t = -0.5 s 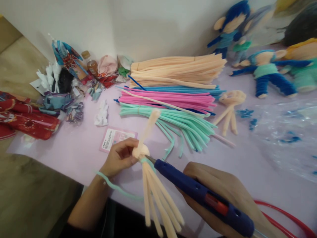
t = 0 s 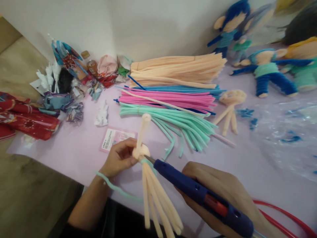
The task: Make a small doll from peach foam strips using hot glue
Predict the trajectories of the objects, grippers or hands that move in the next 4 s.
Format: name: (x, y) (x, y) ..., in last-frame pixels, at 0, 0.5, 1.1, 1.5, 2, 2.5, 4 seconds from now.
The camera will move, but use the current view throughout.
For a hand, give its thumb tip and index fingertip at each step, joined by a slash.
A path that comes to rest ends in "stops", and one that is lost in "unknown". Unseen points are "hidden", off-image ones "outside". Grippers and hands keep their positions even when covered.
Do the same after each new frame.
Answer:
peach pipe-cleaner doll with long strands: (147, 169) (147, 169) (145, 169) (141, 169) (143, 170) (142, 169) (139, 167)
blue hot glue gun: (201, 194) (200, 194) (201, 195) (214, 195) (204, 195) (204, 196) (208, 197)
left hand: (139, 160)/(140, 147) (139, 160)/(141, 148) (138, 160)/(139, 146) (138, 160)/(137, 145) (139, 160)/(136, 147) (138, 160)/(133, 145) (136, 159)/(131, 145)
right hand: (184, 182)/(187, 192) (183, 184)/(184, 192) (184, 182)/(187, 193) (186, 181)/(197, 195) (184, 183)/(187, 193) (187, 184)/(189, 195) (187, 182)/(194, 198)

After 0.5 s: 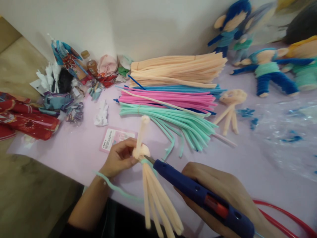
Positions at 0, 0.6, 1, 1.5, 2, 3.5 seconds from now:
peach pipe-cleaner doll with long strands: (147, 169) (145, 169) (141, 169) (143, 170) (142, 169) (139, 167)
blue hot glue gun: (201, 194) (201, 195) (214, 195) (205, 196) (205, 196) (208, 197)
left hand: (139, 160)/(141, 148) (138, 160)/(139, 146) (138, 160)/(137, 145) (139, 160)/(136, 147) (138, 160)/(133, 145) (136, 159)/(131, 145)
right hand: (183, 184)/(185, 192) (184, 182)/(187, 193) (186, 181)/(197, 195) (185, 183)/(187, 193) (187, 184)/(190, 195) (187, 182)/(195, 198)

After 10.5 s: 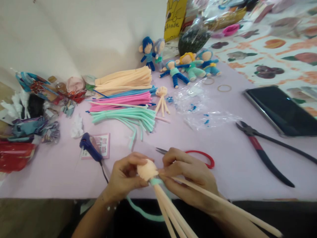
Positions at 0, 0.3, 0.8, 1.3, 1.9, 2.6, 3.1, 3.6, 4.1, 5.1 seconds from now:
peach pipe-cleaner doll with long strands: (158, 190) (156, 189) (159, 187) (157, 185) (146, 181) (145, 181) (148, 186) (151, 188) (149, 186) (150, 184)
mint green pipe cleaner: (154, 218) (152, 211) (158, 222) (155, 221) (162, 196) (163, 200) (168, 205) (173, 206) (171, 212) (176, 214)
left hand: (150, 186)/(145, 164) (150, 184)/(145, 161) (150, 184)/(147, 160) (148, 177)/(146, 158) (141, 164)/(142, 156) (139, 167)/(137, 151) (143, 172)/(138, 159) (145, 174)/(138, 162) (145, 172)/(137, 161) (145, 171)/(142, 158)
right hand: (161, 168)/(162, 177) (159, 166)/(159, 176) (163, 167)/(165, 174) (160, 165)/(164, 174) (163, 166)/(157, 168) (158, 164)/(153, 168) (159, 167)/(153, 171) (160, 166)/(159, 175) (158, 167)/(157, 172) (161, 165)/(161, 171)

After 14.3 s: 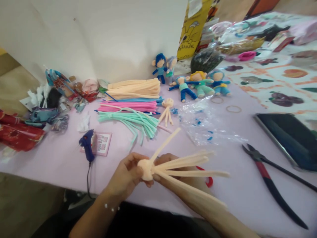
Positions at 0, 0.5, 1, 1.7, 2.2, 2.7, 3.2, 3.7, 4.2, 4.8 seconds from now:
peach pipe-cleaner doll with long strands: (158, 170) (147, 181) (134, 192) (139, 211) (142, 209) (140, 211) (141, 209) (139, 206) (136, 206) (138, 205)
left hand: (142, 167)/(146, 161) (135, 184)/(139, 170) (124, 190)/(124, 172) (131, 203)/(135, 182) (140, 215)/(139, 184) (135, 215)/(139, 185) (133, 211)/(139, 181) (136, 204)/(136, 182) (131, 205)/(133, 182) (136, 205)/(136, 181)
right hand: (164, 173)/(155, 173) (140, 180)/(141, 175) (145, 190)/(146, 188) (145, 204)/(149, 215) (149, 195)/(156, 213) (148, 197)/(151, 211) (146, 194)/(153, 208) (145, 193)/(150, 204) (144, 195)/(144, 199) (144, 193)/(147, 202)

